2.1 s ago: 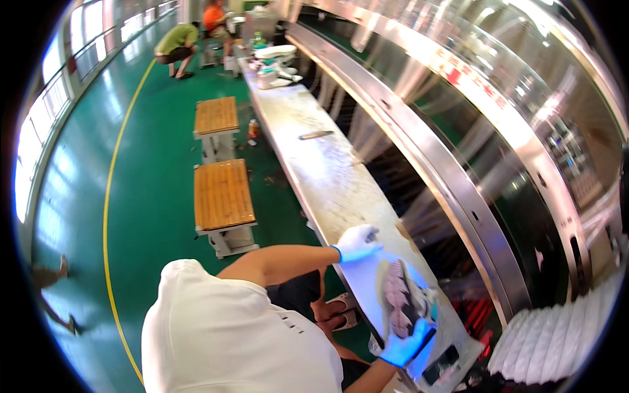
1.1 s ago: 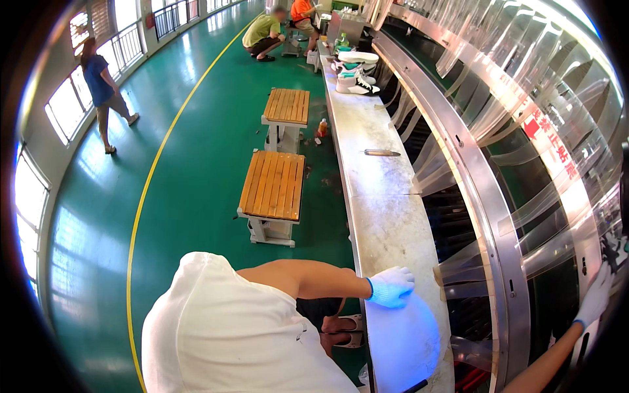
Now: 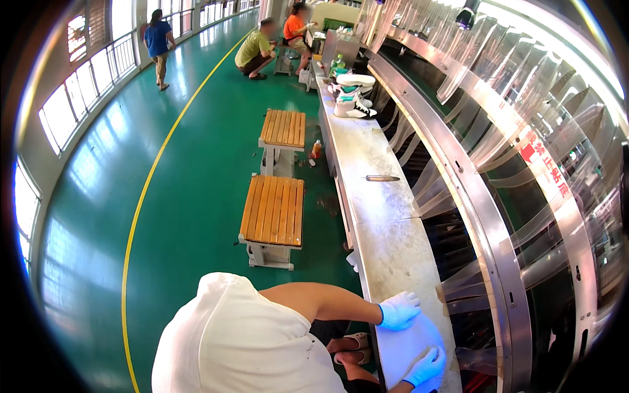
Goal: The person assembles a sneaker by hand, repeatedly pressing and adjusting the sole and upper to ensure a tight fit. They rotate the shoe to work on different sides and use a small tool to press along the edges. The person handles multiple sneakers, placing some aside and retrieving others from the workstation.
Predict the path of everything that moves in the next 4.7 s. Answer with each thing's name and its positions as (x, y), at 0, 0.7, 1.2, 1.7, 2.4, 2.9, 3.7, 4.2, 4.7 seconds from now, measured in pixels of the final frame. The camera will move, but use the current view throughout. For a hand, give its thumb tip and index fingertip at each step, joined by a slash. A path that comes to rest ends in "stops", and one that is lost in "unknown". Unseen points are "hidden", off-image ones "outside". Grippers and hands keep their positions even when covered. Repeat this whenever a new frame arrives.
sneaker upper on green last: hidden hidden hidden hidden hidden hidden (415, 346) (410, 334) (400, 335)
left hand: (410, 321)/(410, 314) (414, 318)/(412, 310) (412, 316)/(411, 308) (404, 313)/(405, 309) (403, 317)/(407, 310) (403, 319)/(407, 312) (391, 360)/(415, 333) (389, 357)/(406, 320) (352, 352)/(381, 348)
right hand: (435, 350)/(438, 348) (440, 346)/(443, 344) (439, 345)/(442, 342) (432, 343)/(436, 341) (445, 356)/(452, 354) (476, 349)/(481, 349) (539, 344)/(556, 345) (537, 339)/(538, 337) (357, 391)/(374, 390)

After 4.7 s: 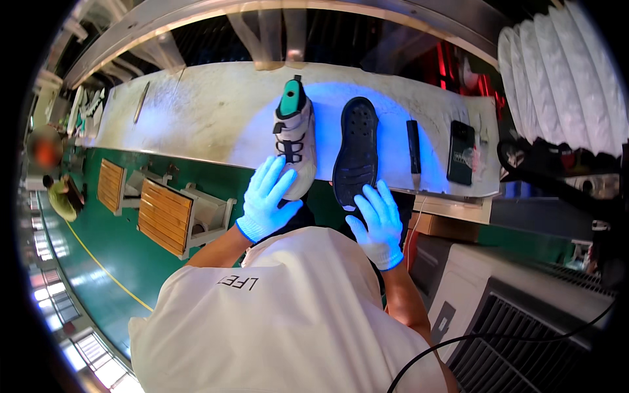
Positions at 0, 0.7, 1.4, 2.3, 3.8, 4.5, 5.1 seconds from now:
sneaker upper on green last: (294, 138) (346, 145) (342, 163) (339, 165) (333, 147) (326, 147) (322, 141)
black sole with pink tread: (356, 152) (361, 209) (352, 219) (333, 223) (306, 193) (309, 191) (301, 181)
left hand: (294, 201)/(294, 171) (348, 170)/(336, 138) (353, 231)/(327, 218) (329, 234)/(328, 194) (300, 197)/(306, 166) (297, 195)/(301, 158) (293, 192)/(291, 156)
right hand: (352, 216)/(358, 199) (380, 199)/(389, 176) (355, 223)/(368, 214) (325, 224)/(367, 194) (280, 197)/(322, 165) (288, 204)/(329, 174) (285, 189)/(321, 157)

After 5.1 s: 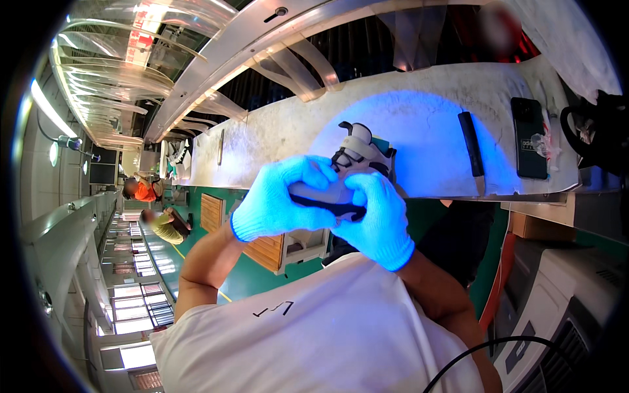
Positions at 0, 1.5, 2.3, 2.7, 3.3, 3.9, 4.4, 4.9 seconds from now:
sneaker upper on green last: (352, 165) (350, 151) (347, 165) (345, 159) (348, 153) (391, 167) (382, 193) (341, 209)
black sole with pink tread: (336, 207) (327, 187) (335, 197) (346, 192) (337, 192) (418, 177) (386, 232) (335, 247)
left hand: (328, 219)/(321, 186) (337, 179)/(325, 155) (310, 214)/(326, 172) (334, 199)/(320, 165) (349, 185)/(324, 166) (392, 235)/(383, 208) (389, 252)/(376, 222) (337, 270)/(321, 258)
right hand: (328, 215)/(352, 181) (322, 200)/(338, 156) (344, 207)/(364, 167) (336, 203)/(355, 163) (337, 198)/(352, 153) (404, 214)/(426, 173) (364, 241)/(396, 181) (329, 272)/(347, 226)

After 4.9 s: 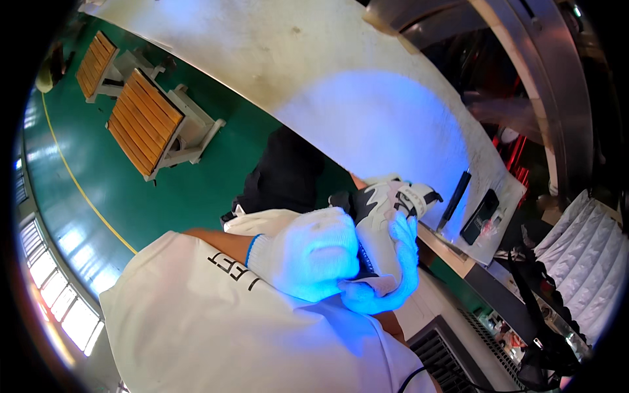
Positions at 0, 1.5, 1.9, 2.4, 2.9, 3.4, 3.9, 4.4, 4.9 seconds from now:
sneaker upper on green last: (385, 216) (406, 217) (400, 226) (414, 220) (408, 163) (407, 172) (413, 170) (398, 155) (449, 176)
black sole with pink tread: (362, 257) (387, 285) (378, 256) (389, 264) (398, 218) (392, 206) (391, 204) (377, 184) (465, 196)
left hand: (352, 281)/(344, 268) (387, 294)/(406, 275) (355, 247)/(367, 216) (384, 272)/(396, 248) (394, 224)/(422, 212) (372, 200)/(392, 182) (386, 208)/(407, 188) (367, 133)/(400, 114) (436, 219)/(468, 173)
right hand: (337, 280)/(396, 247) (384, 292)/(407, 288) (371, 300)/(418, 259) (381, 287)/(410, 272) (387, 232)/(414, 201) (391, 225)/(417, 196) (401, 206)/(414, 187) (431, 198)/(431, 189) (478, 190)/(457, 152)

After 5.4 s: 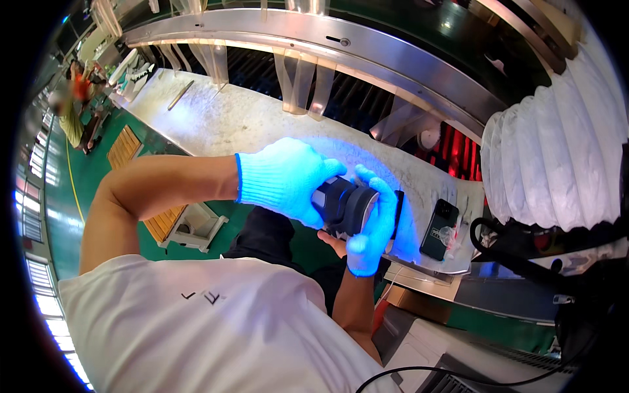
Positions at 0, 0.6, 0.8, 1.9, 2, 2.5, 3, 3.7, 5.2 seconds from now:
sneaker upper on green last: (331, 198) (332, 196) (338, 197) (372, 231) (358, 235) (335, 220) (310, 192) (290, 178) (284, 176)
black sole with pink tread: (358, 209) (360, 205) (365, 204) (391, 227) (379, 232) (361, 236) (307, 235) (281, 209) (276, 204)
black-handled pressing tool: (397, 214) (397, 214) (397, 214) (397, 214) (397, 214) (397, 214) (397, 214) (339, 188) (327, 189)
left hand: (316, 220)/(337, 173) (314, 217)/(331, 180) (321, 215)/(337, 182) (352, 237)/(368, 213) (345, 256)/(358, 225) (336, 275)/(346, 259) (292, 242)/(311, 151) (263, 229)/(288, 161) (267, 222)/(279, 166)
right hand: (349, 243)/(370, 176) (344, 222)/(370, 176) (352, 220)/(376, 177) (392, 229)/(403, 203) (384, 245)/(398, 215) (384, 254)/(389, 223) (328, 257)/(377, 219) (365, 162)/(356, 162) (366, 164)/(344, 165)

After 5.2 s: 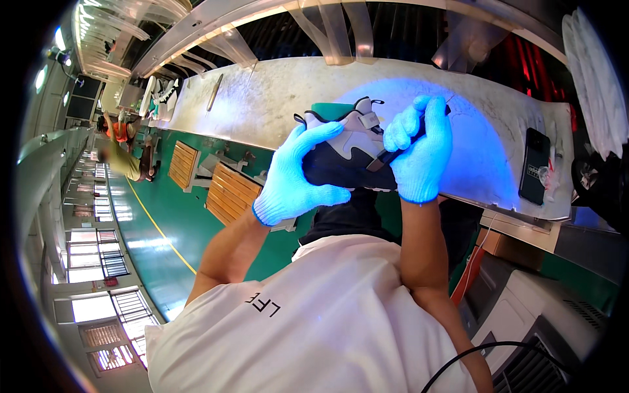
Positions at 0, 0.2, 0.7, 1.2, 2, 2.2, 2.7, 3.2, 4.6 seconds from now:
sneaker upper on green last: (349, 138) (347, 138) (345, 142) (346, 141) (406, 130) (400, 128) (410, 140) (404, 143) (401, 147)
black sole with pink tread: (349, 173) (346, 174) (352, 179) (355, 178) (394, 161) (400, 162) (410, 172) (410, 179) (413, 185)
black-handled pressing tool: (405, 140) (406, 142) (401, 140) (386, 122) (466, 155) (472, 141) (461, 160) (444, 138) (464, 155)
left hand: (344, 195)/(339, 128) (344, 202)/(339, 130) (340, 182)/(335, 134) (339, 171)/(335, 132) (400, 164)/(411, 119) (350, 152)/(355, 121) (392, 184)/(413, 104) (412, 193)/(414, 110) (407, 197)/(414, 124)
right hand: (441, 99)/(417, 106) (440, 100)/(418, 110) (430, 103)/(414, 115) (374, 82)/(374, 95) (456, 121)/(453, 122) (451, 115)/(449, 116) (445, 118)/(448, 125) (477, 105)/(447, 121) (417, 188)/(429, 161)

